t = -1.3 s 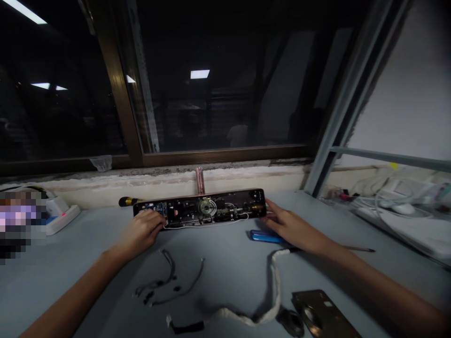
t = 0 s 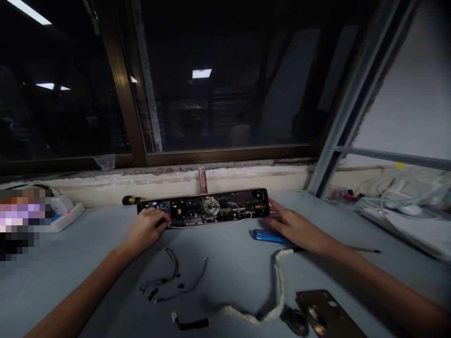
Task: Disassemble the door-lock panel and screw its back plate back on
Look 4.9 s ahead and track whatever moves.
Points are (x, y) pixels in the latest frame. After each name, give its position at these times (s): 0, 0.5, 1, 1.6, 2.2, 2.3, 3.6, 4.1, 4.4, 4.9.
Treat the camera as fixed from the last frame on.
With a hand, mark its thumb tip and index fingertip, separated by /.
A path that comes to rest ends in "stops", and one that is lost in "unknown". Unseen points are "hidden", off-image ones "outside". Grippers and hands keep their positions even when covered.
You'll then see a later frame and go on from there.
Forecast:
left hand: (166, 220)/(168, 223) (165, 221)/(170, 224) (165, 224)/(166, 230) (164, 221)/(162, 230) (165, 221)/(165, 229) stops

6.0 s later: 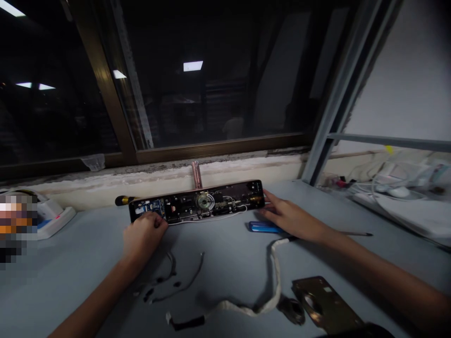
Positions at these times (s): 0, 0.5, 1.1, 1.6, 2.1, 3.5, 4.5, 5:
left hand: (161, 221)/(159, 228) (162, 218)/(161, 226) (157, 208)/(158, 186) (162, 212)/(162, 193) (160, 214)/(163, 192) (165, 219)/(165, 192) (160, 216)/(166, 191) (156, 210)/(165, 191)
right hand: (260, 209)/(252, 192) (260, 210)/(253, 193) (260, 210)/(252, 193) (259, 210)/(252, 193) (260, 209)/(251, 193) (233, 213)/(232, 217) (246, 213)/(238, 215) (251, 208)/(247, 211)

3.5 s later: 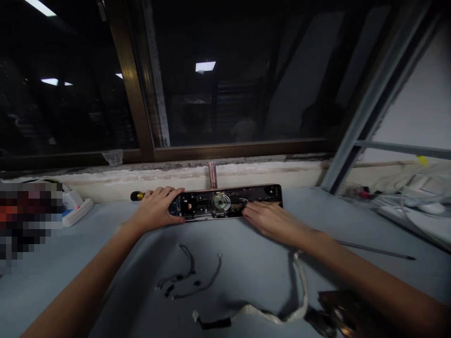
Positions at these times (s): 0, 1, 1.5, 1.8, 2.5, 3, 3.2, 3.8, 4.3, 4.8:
left hand: (182, 216)/(183, 190) (177, 212)/(183, 189) (174, 206)/(182, 189) (178, 213)/(184, 189) (178, 207)/(184, 191) (179, 208)/(183, 190) (180, 206)/(183, 191) (178, 203)/(182, 195) (191, 212)/(196, 207) (213, 254)/(213, 260)
right hand: (251, 215)/(249, 220) (265, 217)/(256, 218) (270, 212)/(266, 215) (272, 214)/(263, 216) (272, 207)/(263, 209) (274, 205)/(265, 206) (274, 206)/(265, 207) (278, 188)/(264, 183) (282, 191)/(268, 188) (282, 190)/(268, 188)

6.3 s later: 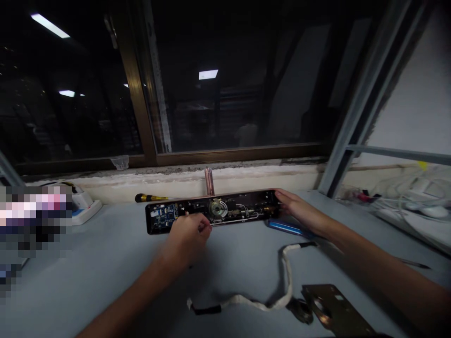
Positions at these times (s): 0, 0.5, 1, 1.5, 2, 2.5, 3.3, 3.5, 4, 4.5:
left hand: (207, 227)/(211, 230) (197, 226)/(202, 231) (196, 222)/(197, 226) (191, 218)/(194, 222) (197, 218)/(196, 221) (200, 218)/(199, 222) (206, 217)/(200, 221) (206, 217)/(200, 221) (203, 216)/(202, 219) (204, 216)/(204, 218)

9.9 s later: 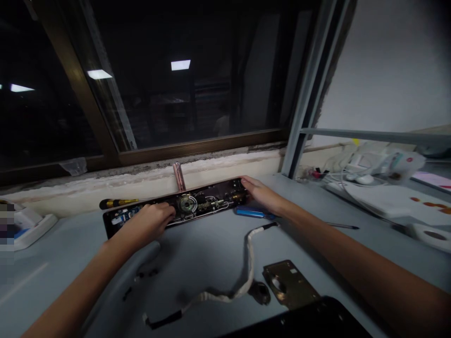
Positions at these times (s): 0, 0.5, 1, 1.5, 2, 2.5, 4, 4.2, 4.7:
left hand: (170, 215)/(172, 220) (167, 219)/(167, 224) (176, 205)/(171, 216) (166, 216)/(169, 221) (169, 216)/(170, 219) (171, 219)/(170, 223) (169, 217)/(171, 221) (167, 219)/(171, 224) (174, 218)/(170, 223)

